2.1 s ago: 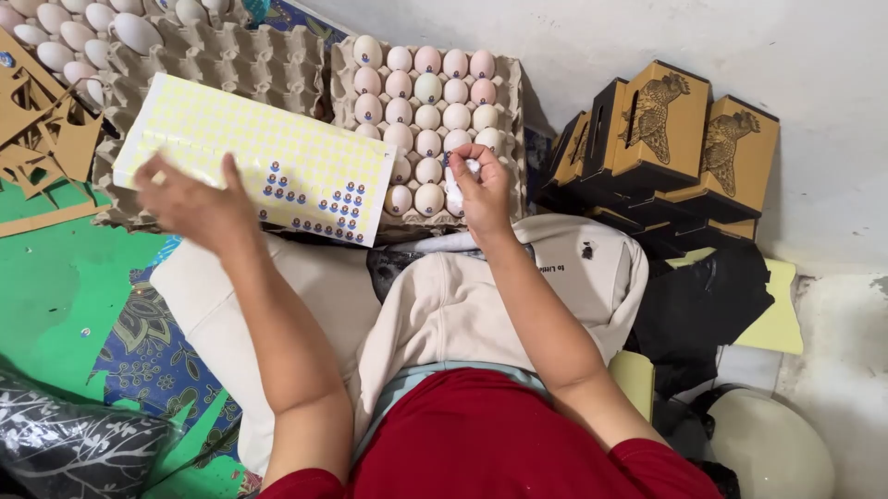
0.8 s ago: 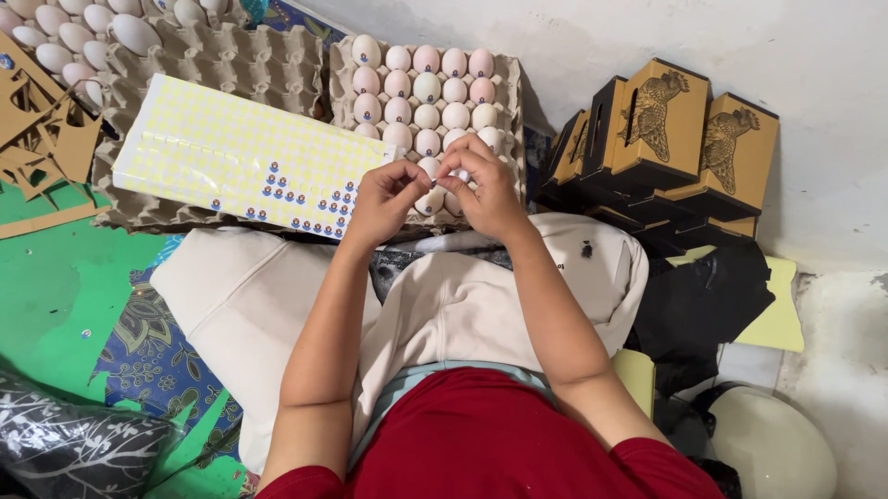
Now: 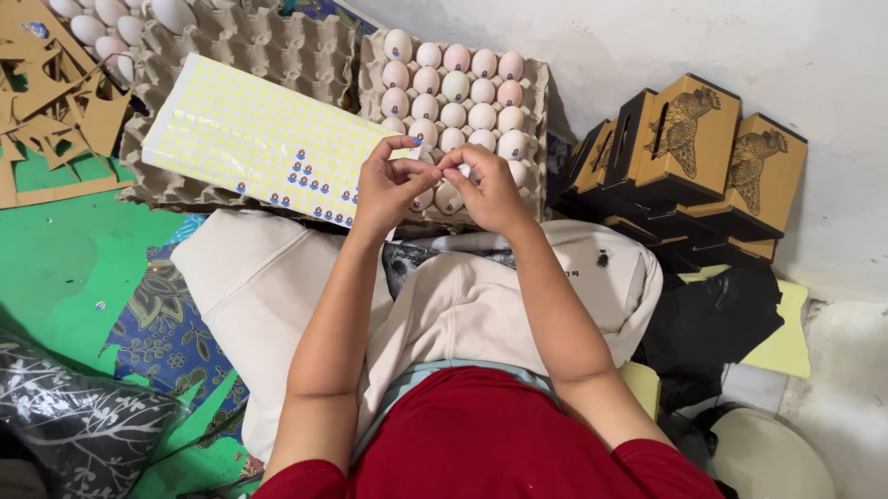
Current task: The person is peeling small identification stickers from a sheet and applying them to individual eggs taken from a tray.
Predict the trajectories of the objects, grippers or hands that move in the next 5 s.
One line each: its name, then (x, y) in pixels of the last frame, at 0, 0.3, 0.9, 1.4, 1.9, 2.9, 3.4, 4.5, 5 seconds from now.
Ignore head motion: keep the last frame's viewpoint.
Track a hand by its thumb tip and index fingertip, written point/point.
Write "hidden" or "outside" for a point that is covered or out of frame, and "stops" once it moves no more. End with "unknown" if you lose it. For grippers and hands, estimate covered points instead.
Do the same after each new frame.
yellow sticker sheet: (280, 143) (280, 143) (262, 151) (264, 150) (262, 151) (281, 132) stops
crumpled white tissue: (463, 171) (451, 164) hidden hidden hidden (415, 198) (442, 171) hidden hidden
small blue sticker: (419, 140) (373, 129) hidden hidden hidden hidden (406, 154) (357, 151) hidden
small blue sticker: (440, 169) (404, 152) (340, 181) (335, 184) (362, 129) stops
left hand: (438, 176)/(415, 146) (408, 157)/(374, 132) (324, 183)/(232, 143) (332, 190)/(231, 145) (332, 189)/(230, 142) (214, 148)/(169, 150) (356, 173)/(408, 160) (351, 150)/(346, 138) (300, 99)/(251, 85)
right hand: (442, 172)/(440, 172) (422, 157)/(431, 146) (366, 173)/(369, 173) (362, 176)/(367, 180) (378, 152)/(388, 154) (395, 196)/(407, 179) (408, 159)/(407, 149) (436, 151)/(434, 157) (467, 244)/(470, 236)

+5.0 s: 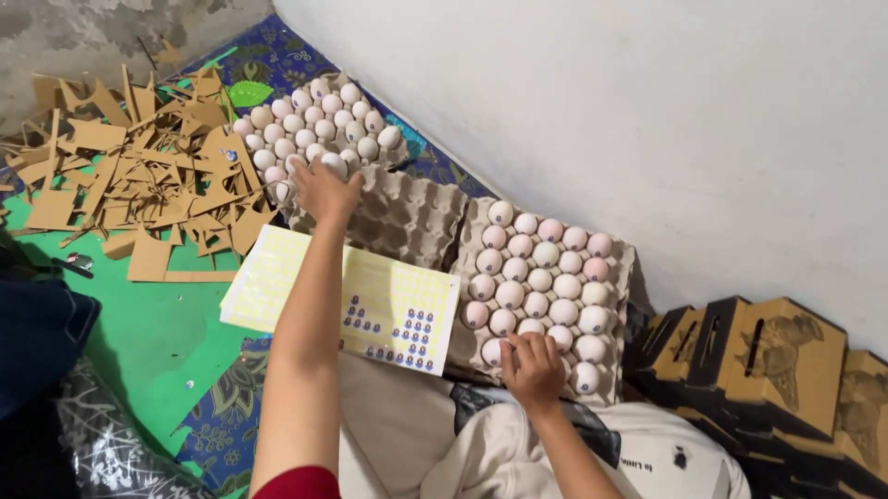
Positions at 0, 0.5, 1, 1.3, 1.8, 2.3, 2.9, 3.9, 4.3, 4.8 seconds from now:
white egg: (333, 165) (349, 164) (485, 233) (498, 269) (498, 277) (504, 293) (506, 294) (504, 292) (504, 287) (499, 281)
crumpled white tissue: hidden hidden (557, 324) (541, 276) (499, 298) (529, 278) (520, 274) (506, 298) (500, 308) (492, 307)
left hand: (359, 176)/(317, 161) (366, 168)/(344, 167) (489, 229)/(474, 214) (487, 257)/(502, 254) (483, 258)/(502, 249) (494, 271)/(516, 278) (493, 269)/(517, 276) (491, 269)/(517, 276) (486, 266)/(516, 277) (480, 262)/(512, 271)
right hand: (505, 341)/(509, 333) (515, 349)/(519, 343) (552, 325)/(568, 294) (538, 268)/(551, 251) (484, 311)/(500, 285) (526, 269)/(529, 267) (525, 271)/(521, 270) (510, 286)/(507, 283) (505, 303)/(500, 301) (493, 306)/(490, 302)

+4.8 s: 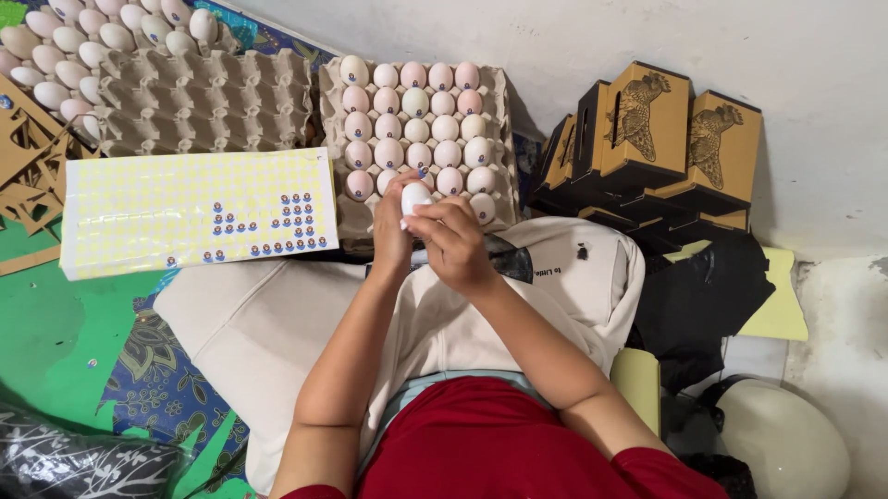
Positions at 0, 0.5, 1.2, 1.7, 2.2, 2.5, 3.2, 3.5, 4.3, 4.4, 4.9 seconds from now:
white egg: (416, 202) (422, 204) (430, 216) (433, 219) (443, 222) (431, 211) (435, 228) (424, 234) (429, 246) (431, 246) (433, 230)
crumpled white tissue: (407, 223) (412, 222) hidden hidden (445, 196) (419, 228) (472, 200) (495, 187) (500, 202) (500, 203) (496, 209)
small blue sticker: (422, 172) (428, 175) (437, 179) (445, 180) (443, 180) (441, 180) (450, 185) (451, 184) (462, 190) stops
left hand: (392, 186)/(428, 190) (399, 191)/(436, 196) (415, 194)/(445, 198) (417, 195)/(445, 202) (434, 199)/(458, 205) (411, 193)/(446, 201) (422, 204)/(452, 213) (410, 203)/(443, 221) (415, 215)/(454, 234) (418, 217)/(457, 233) (417, 204)/(452, 216)
right hand: (408, 222)/(403, 218) (413, 223)/(409, 220) (427, 205)/(425, 205) (430, 207)/(428, 206) (449, 194)/(444, 191) (420, 226)/(417, 224) (436, 226)/(434, 223) (505, 175)/(505, 168) (471, 191)/(464, 183) (468, 192)/(463, 185) (465, 193)/(465, 195)

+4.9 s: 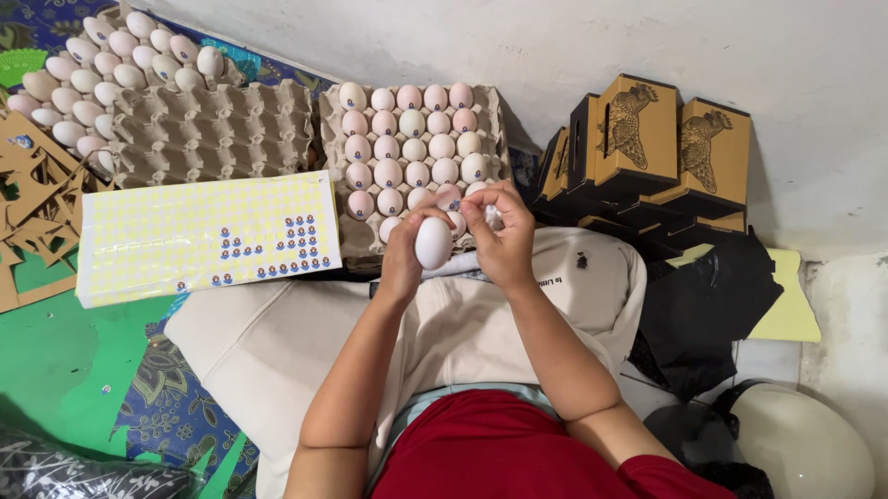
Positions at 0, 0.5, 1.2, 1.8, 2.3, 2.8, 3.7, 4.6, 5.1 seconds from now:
white egg: (433, 241) (431, 213) (438, 217) (437, 216) (437, 218) (436, 219) (425, 207) stops
crumpled white tissue: (493, 218) (474, 213) (475, 216) (473, 218) (476, 214) (470, 215) (444, 212) (447, 217) (440, 214)
small blue sticker: (455, 205) (443, 215) (441, 223) (442, 222) (443, 222) hidden hidden hidden hidden
left hand: (416, 216)/(450, 226) (411, 206)/(427, 184) (434, 227)/(436, 194) (438, 225)/(437, 193) (438, 225)/(437, 194) (431, 225)/(432, 195) (412, 212)/(418, 187) (417, 214)/(424, 186) (416, 215)/(426, 187)
right hand: (461, 203)/(462, 205) (444, 217)/(449, 218) (442, 221)/(446, 221) (441, 218)/(444, 218) (447, 207)/(450, 209) (437, 220)/(445, 203) (426, 220)/(426, 211) (426, 216)/(434, 214) (432, 219)/(439, 218)

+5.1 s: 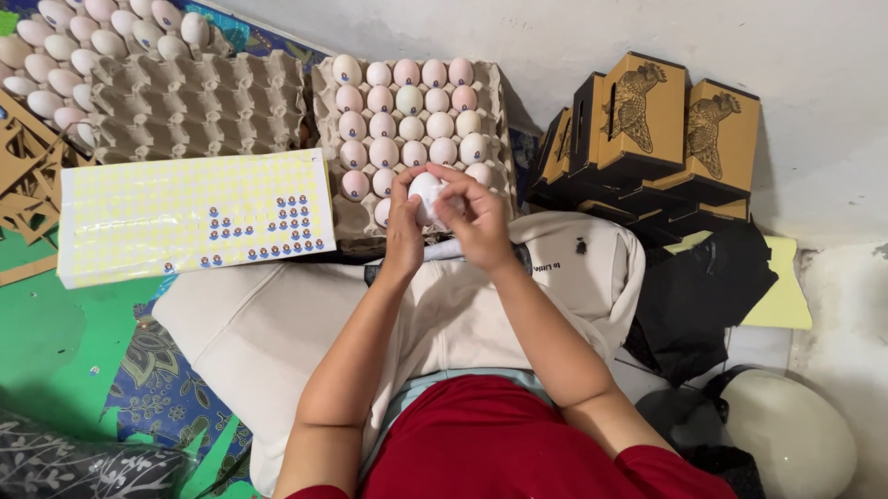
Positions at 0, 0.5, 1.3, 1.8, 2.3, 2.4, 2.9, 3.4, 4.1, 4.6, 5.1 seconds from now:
right hand: (432, 204)/(439, 203) (436, 189)/(441, 190) (420, 190)/(427, 196) (412, 197)/(421, 200) (413, 197)/(423, 201) (425, 185)/(433, 188) (415, 191)/(424, 196) (421, 192)/(430, 197) (446, 172)/(447, 174) (440, 179)/(445, 180) (445, 178)/(449, 182)

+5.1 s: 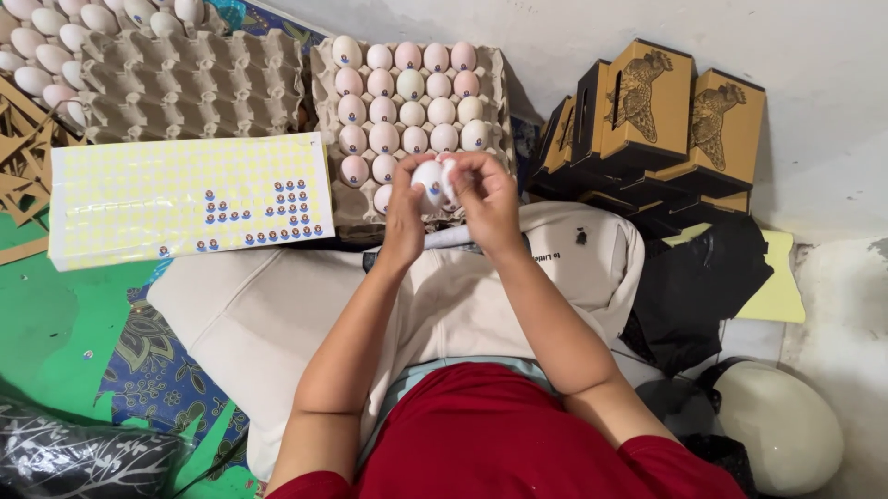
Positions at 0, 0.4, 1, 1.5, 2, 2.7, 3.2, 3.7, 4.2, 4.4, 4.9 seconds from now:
yellow sticker sheet: (190, 197) (190, 197) (190, 197) (190, 197) (190, 197) (190, 197) (190, 197) (190, 197) (185, 193) (209, 182) (310, 188)
white egg: (429, 184) (434, 189) (431, 183) (374, 161) (349, 174) (354, 199) (358, 204) (356, 202) (356, 202) (356, 202) hidden
crumpled white tissue: (450, 179) (455, 171) (454, 189) (492, 178) (504, 178) (501, 182) (503, 184) (501, 183) (507, 180) (475, 197) hidden
small blue sticker: (434, 189) (440, 195) (402, 175) (371, 159) hidden hidden hidden hidden (356, 210) (356, 210) hidden
left hand: (414, 184)/(429, 157) (422, 187)/(438, 162) (419, 184)/(434, 157) (379, 168)/(370, 123) (371, 194)/(355, 152) (352, 219)/(355, 185) (346, 211)/(361, 192) (337, 222)/(361, 174) (307, 211)/(309, 156) (313, 208)/(333, 145) (426, 217)/(395, 156)
right hand: (445, 167)/(449, 172) (458, 161)/(460, 164) (434, 184)/(446, 187) (498, 164)/(498, 166) (506, 169)/(509, 171) (502, 173)/(505, 174) (499, 174)/(502, 174) (499, 175)/(502, 175) (515, 174)/(520, 170) (479, 180)/(469, 177) (417, 178)/(419, 180)

